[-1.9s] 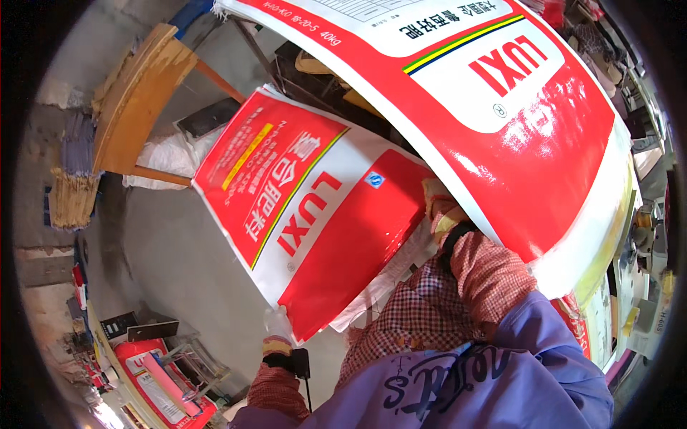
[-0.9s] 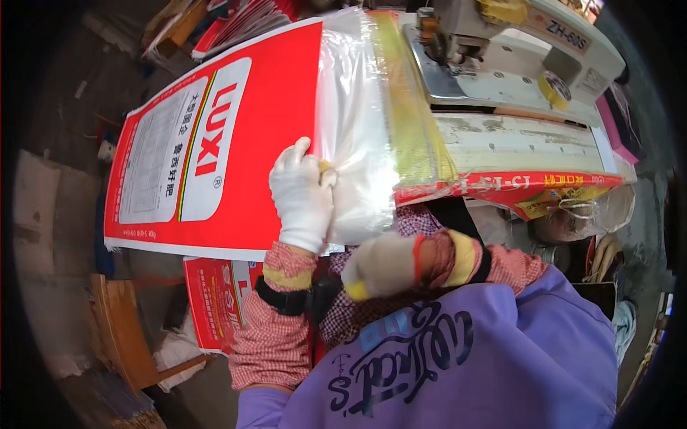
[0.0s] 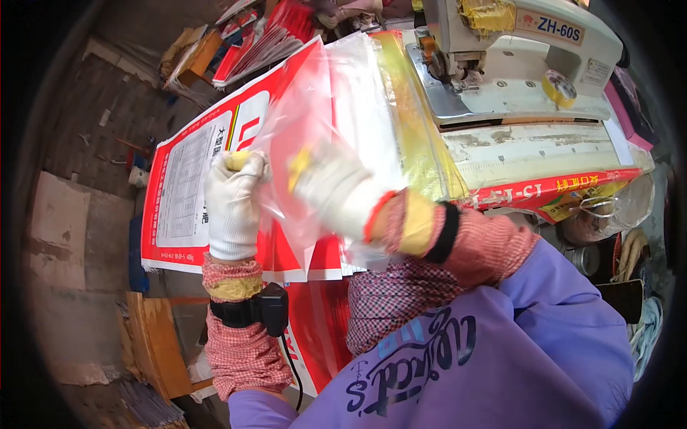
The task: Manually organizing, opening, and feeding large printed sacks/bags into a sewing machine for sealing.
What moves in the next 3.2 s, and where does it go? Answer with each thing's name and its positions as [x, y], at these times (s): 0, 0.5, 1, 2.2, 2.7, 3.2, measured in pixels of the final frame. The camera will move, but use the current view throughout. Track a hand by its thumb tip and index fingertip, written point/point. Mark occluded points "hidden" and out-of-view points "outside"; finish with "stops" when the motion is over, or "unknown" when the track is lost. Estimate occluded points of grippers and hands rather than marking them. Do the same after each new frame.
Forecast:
red and white LUXI sack: [242, 177] [244, 194] [266, 231] [326, 190] [293, 182] [393, 221]
left hand: [249, 156]/[249, 161] [325, 339]/[327, 336] [325, 109]/[337, 98] outside outside [410, 67]/[412, 62]
right hand: [330, 209]/[326, 199] [374, 71]/[373, 66] [287, 156]/[279, 142] [459, 148]/[472, 115] [403, 159]/[398, 152] [510, 238]/[503, 227]

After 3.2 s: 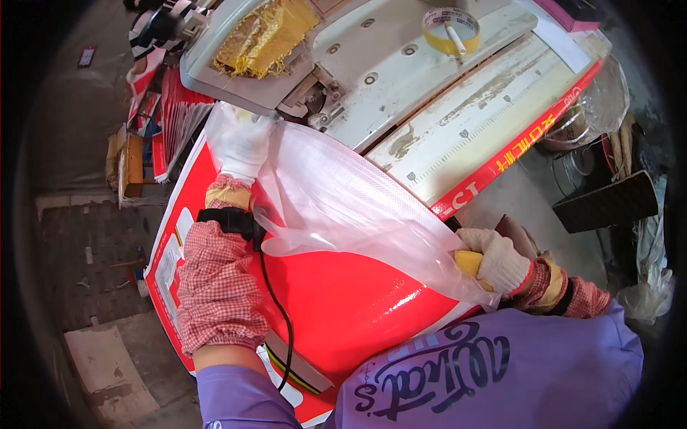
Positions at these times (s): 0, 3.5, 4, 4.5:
red and white LUXI sack: [338, 284] [267, 235] [265, 245] [200, 187]
left hand: [270, 121]/[268, 114] [358, 368]/[345, 361] [241, 219]/[240, 193] [337, 228]/[336, 224]
right hand: [451, 269]/[441, 257] [340, 163]/[329, 171] [364, 157]/[369, 168] [317, 170]/[317, 161]

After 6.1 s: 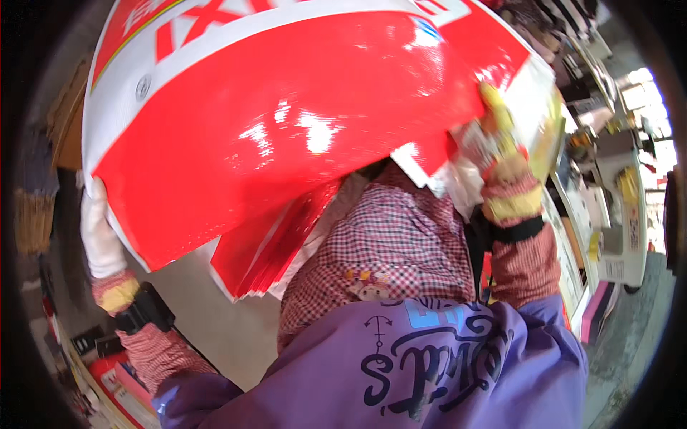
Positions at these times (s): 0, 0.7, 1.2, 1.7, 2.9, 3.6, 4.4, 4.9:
red and white LUXI sack: [268, 97] [210, 174] [243, 164] [349, 236] stops
red and white LUXI sack: [483, 54] [483, 54] [483, 54] [437, 24] [479, 34] [440, 48] [530, 124] [516, 140]
left hand: [96, 180]/[118, 163] [230, 282]/[231, 284] [210, 223]/[195, 213] [468, 140]/[470, 119] [404, 238]/[410, 233] [558, 66]/[558, 64] unknown
right hand: [486, 85]/[460, 73] [327, 153]/[334, 148] [306, 192]/[309, 188] [410, 236]/[413, 233] [527, 70]/[522, 65] [480, 63]/[469, 63] [547, 210]/[565, 204] [556, 211]/[555, 189]

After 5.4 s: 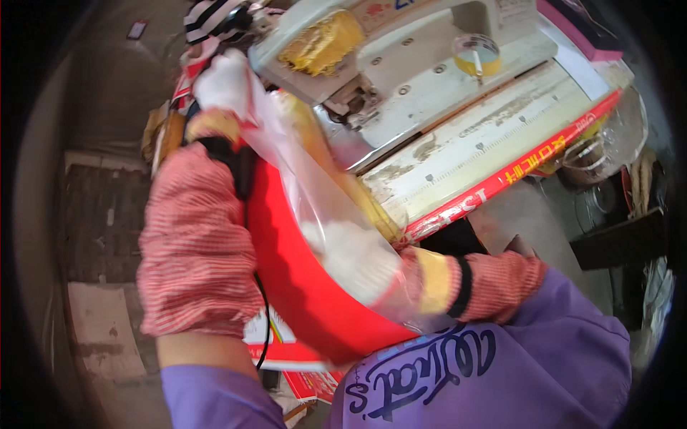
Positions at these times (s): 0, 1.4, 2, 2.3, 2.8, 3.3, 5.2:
red and white LUXI sack: [301, 263] [293, 196] [292, 195] [293, 235] [260, 215] [283, 202] [166, 241]
left hand: [205, 87]/[204, 86] [272, 103]/[268, 102] [266, 253]/[254, 252] [358, 351]/[356, 344] [343, 329]/[340, 321] [337, 349]/[340, 338] [175, 324]/[195, 310]
right hand: [298, 276]/[301, 263] [353, 148]/[352, 138] [351, 155]/[349, 148] [346, 181]/[343, 171] [340, 184]/[344, 187] [353, 157]/[353, 168] [229, 268]/[246, 269]

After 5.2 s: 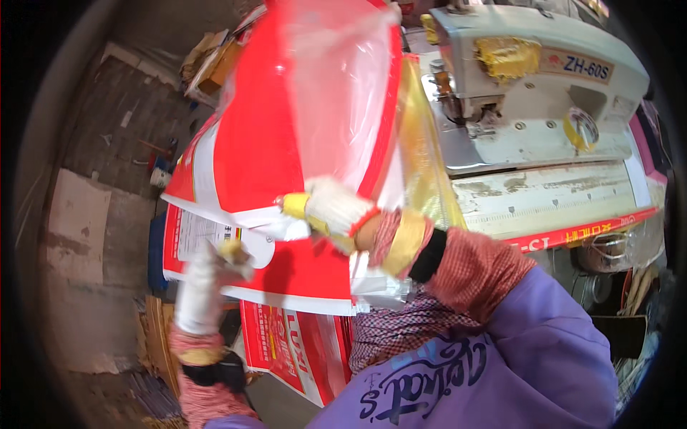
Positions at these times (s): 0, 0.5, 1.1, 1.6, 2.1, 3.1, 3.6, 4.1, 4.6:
red and white LUXI sack: [274, 134] [225, 308] [278, 361] [289, 353] [305, 360] stops
red and white LUXI sack: [274, 263] [274, 263] [274, 263] [274, 263] [247, 258] [245, 233] [234, 200] [291, 219] [306, 170]
left hand: [198, 243]/[226, 235] [211, 357]/[220, 343] [338, 411]/[344, 404] [349, 402]/[343, 407] [364, 257]/[344, 235] [247, 210]/[258, 203] [317, 330]/[324, 332] [319, 129]/[324, 125] outside
right hand: [291, 206]/[306, 215] [407, 186]/[355, 208] [315, 299]/[315, 280] [330, 320]/[331, 315] [369, 350]/[371, 344] [346, 213]/[342, 197] [351, 119]/[347, 117] [291, 188]/[291, 184] [308, 319]/[292, 312]

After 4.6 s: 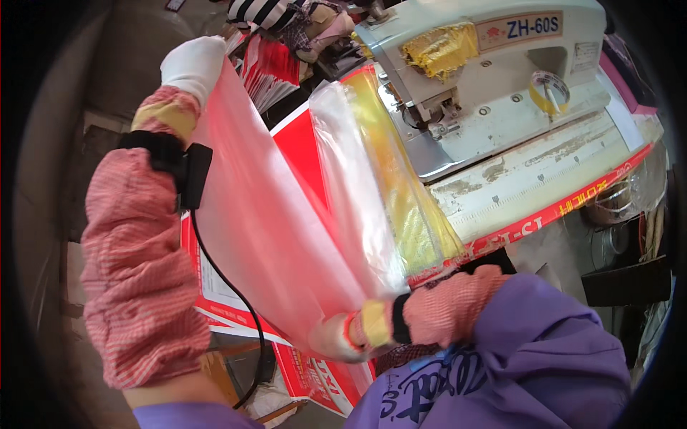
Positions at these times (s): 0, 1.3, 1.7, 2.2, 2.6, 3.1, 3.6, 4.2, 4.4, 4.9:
red and white LUXI sack: [274, 225] [379, 260] [386, 252] [375, 230] [377, 210] [364, 207] [349, 187] [344, 182] [368, 194] [323, 165]
left hand: [217, 51]/[215, 52] [373, 108]/[373, 105] [378, 107]/[378, 104] [349, 78]/[346, 74] [370, 110]/[374, 111] [445, 192]/[451, 186] [395, 246]/[405, 200] [403, 345]/[392, 340] [464, 359]/[462, 352] [357, 343]/[354, 335]
right hand: [324, 345]/[309, 341] [482, 295]/[476, 282] [500, 285]/[498, 257] [458, 226]/[458, 212] [431, 157]/[429, 150] [421, 151]/[418, 146] [419, 155]/[418, 146] [414, 183]/[415, 174] [445, 210]/[446, 200] [409, 190]/[411, 179]

